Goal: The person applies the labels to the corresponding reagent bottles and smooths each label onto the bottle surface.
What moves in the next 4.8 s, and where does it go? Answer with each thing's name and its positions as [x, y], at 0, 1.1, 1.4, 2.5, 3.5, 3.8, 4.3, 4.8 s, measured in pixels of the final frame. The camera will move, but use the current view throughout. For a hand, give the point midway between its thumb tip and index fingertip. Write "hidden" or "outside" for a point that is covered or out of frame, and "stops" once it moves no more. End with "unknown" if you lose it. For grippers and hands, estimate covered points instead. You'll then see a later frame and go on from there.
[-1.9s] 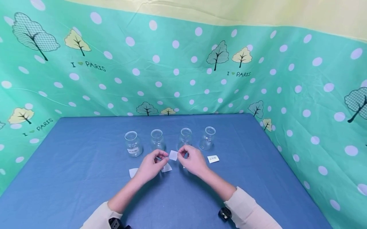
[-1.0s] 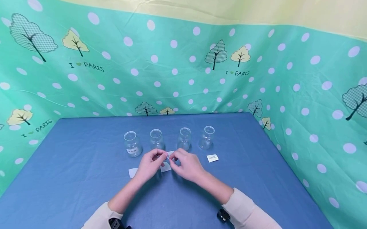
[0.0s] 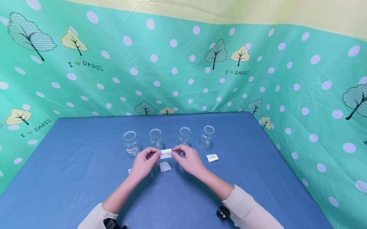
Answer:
white handwritten sticker label: [166, 153] [160, 151] [158, 150] stops
left hand: [158, 154] [152, 153] [151, 152] [150, 150] [149, 145] stops
right hand: [169, 153] [162, 152] [160, 150] [159, 147] [157, 142] stops

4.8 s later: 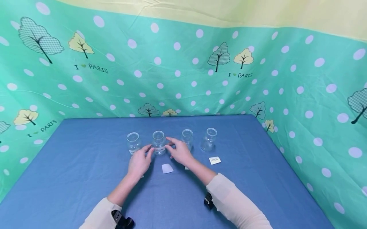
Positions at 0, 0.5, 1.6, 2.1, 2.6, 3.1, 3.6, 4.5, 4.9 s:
white handwritten sticker label: [186, 168] [186, 168] [186, 168] [186, 168] [190, 166] [190, 166] [191, 163] [189, 154] [187, 156]
left hand: [150, 147] [152, 148] [166, 156] [178, 164] [183, 167] [183, 167] [184, 164] [182, 159] [185, 159]
right hand: [162, 142] [161, 145] [171, 153] [185, 160] [190, 167] [190, 168] [191, 166] [189, 157] [185, 159]

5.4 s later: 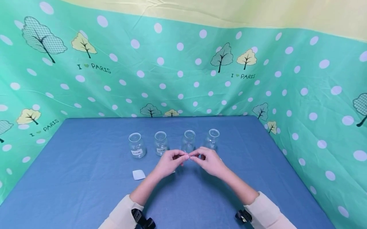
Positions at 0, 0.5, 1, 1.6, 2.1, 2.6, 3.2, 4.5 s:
white handwritten sticker label: [189, 156] [189, 157] [190, 157] [193, 156] [197, 150] [205, 146] [205, 147] [202, 149]
pale label backing paper: hidden hidden hidden [192, 157] [193, 155] [196, 158] [197, 165] [194, 168]
left hand: [187, 158] [186, 158] [187, 160] [187, 160] [186, 163] [190, 165] [193, 171] [186, 172]
right hand: [187, 158] [187, 159] [188, 159] [193, 156] [198, 150] [208, 145] [208, 145] [204, 148]

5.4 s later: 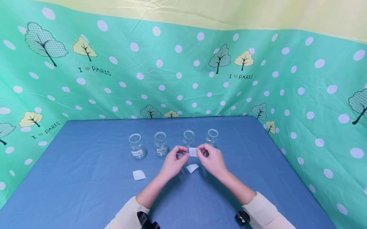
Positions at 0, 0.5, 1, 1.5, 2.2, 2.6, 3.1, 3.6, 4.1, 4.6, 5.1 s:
right hand: [195, 151] [194, 150] [189, 156] [187, 157] [194, 151] [193, 154] [195, 154] [194, 153] [193, 151] stops

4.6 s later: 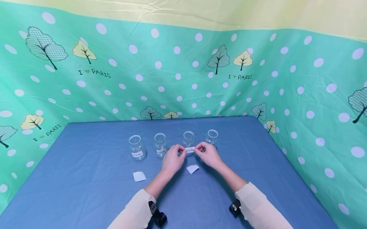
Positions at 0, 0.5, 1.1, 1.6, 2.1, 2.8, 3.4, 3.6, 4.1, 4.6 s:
left hand: [183, 152] [183, 151] [181, 147] [182, 143] [182, 143] [182, 146] [181, 145] [182, 145] [181, 144] [184, 152]
right hand: [193, 151] [192, 150] [191, 145] [190, 144] [191, 143] [190, 146] [192, 144] [192, 144] [193, 146] [202, 152]

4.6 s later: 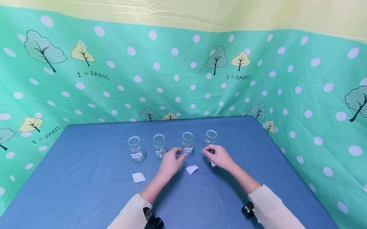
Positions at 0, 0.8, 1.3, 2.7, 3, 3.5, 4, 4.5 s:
white handwritten sticker label: [213, 164] [215, 162] [216, 162] [214, 157] [213, 156] [208, 153] stops
left hand: [183, 153] [210, 162] [210, 165] [209, 160] [207, 159] [205, 157] stops
right hand: [201, 152] [216, 161] [215, 163] [213, 160] [211, 159] [208, 156] [205, 156] [205, 154]

